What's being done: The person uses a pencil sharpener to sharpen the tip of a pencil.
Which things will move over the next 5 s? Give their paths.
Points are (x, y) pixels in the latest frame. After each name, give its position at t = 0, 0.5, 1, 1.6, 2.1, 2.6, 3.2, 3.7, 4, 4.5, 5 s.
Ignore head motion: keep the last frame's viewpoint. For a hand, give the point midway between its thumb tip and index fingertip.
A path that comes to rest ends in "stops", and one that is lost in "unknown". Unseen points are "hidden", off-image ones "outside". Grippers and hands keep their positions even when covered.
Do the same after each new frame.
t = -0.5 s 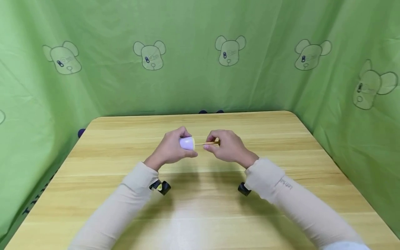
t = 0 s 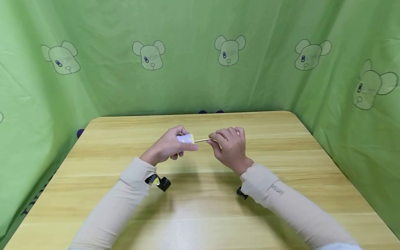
purple pencil sharpener: (186, 140) (186, 142) (186, 142) (188, 144) (187, 146) (182, 141) (184, 147) (187, 146) (185, 141) (185, 148) (186, 147)
yellow pencil: (208, 140) (208, 143) (208, 143) (209, 144) (208, 146) (206, 142) (206, 148) (209, 145) (210, 141) (208, 148) (207, 146)
left hand: (204, 143) (202, 147) (201, 147) (205, 149) (203, 149) (198, 146) (200, 152) (204, 149) (203, 145) (202, 149) (204, 153)
right hand: (218, 136) (219, 139) (218, 139) (220, 145) (217, 148) (218, 139) (218, 147) (220, 147) (220, 139) (220, 146) (220, 148)

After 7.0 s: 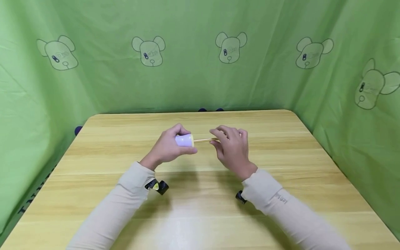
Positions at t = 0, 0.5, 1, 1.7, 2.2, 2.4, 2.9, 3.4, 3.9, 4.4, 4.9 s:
purple pencil sharpener: (184, 140) (185, 144) (185, 146) (185, 140) (188, 142) (187, 143) (190, 151) (186, 140) stops
yellow pencil: (209, 140) (208, 148) (207, 147) (209, 139) (211, 143) (210, 143) (211, 150) (210, 140) stops
left hand: (203, 144) (201, 149) (202, 151) (204, 141) (206, 144) (205, 146) (205, 152) (204, 143) stops
right hand: (219, 135) (220, 146) (219, 148) (221, 138) (223, 140) (222, 142) (221, 151) (221, 139) (222, 140) (218, 144) (217, 144)

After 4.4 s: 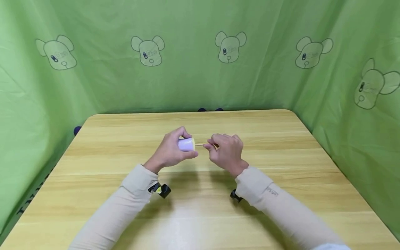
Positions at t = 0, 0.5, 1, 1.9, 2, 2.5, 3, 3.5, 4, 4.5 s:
purple pencil sharpener: (186, 144) (185, 143) (184, 139) (185, 145) (184, 145) (182, 143) (182, 137) (185, 145) stops
left hand: (204, 148) (203, 145) (202, 143) (202, 149) (202, 149) (199, 146) (200, 141) (202, 148) stops
right hand: (217, 144) (216, 143) (219, 140) (218, 146) (216, 145) (214, 145) (216, 136) (219, 142) (223, 147) (218, 144)

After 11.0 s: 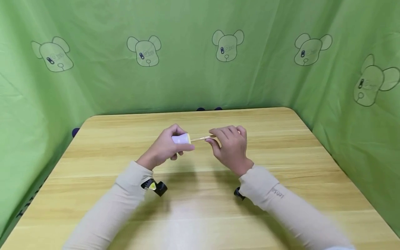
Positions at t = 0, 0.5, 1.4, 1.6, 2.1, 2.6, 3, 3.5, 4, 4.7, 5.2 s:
purple pencil sharpener: (181, 139) (184, 147) (186, 150) (184, 144) (184, 150) (182, 149) (186, 148) (181, 141) (184, 143) (184, 142) (182, 144)
yellow pencil: (206, 138) (207, 146) (207, 149) (207, 143) (207, 151) (204, 149) (207, 146) stops
left hand: (200, 142) (200, 148) (202, 153) (202, 148) (201, 153) (200, 153) (203, 150) (200, 144) stops
right hand: (216, 134) (217, 142) (216, 151) (214, 144) (218, 148) (213, 149) (214, 148) (216, 142) (216, 144) (214, 144) (217, 141)

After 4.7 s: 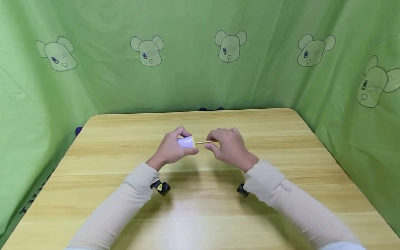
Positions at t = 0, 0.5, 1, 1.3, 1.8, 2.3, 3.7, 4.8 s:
purple pencil sharpener: (186, 142) (184, 144) (187, 142) (188, 144) (183, 141) (187, 144) (188, 147) (178, 143)
left hand: (204, 145) (202, 144) (205, 147) (206, 146) (201, 142) (205, 148) (204, 148) (195, 144)
right hand: (216, 144) (219, 141) (216, 143) (219, 146) (216, 138) (220, 145) (213, 148) (225, 143)

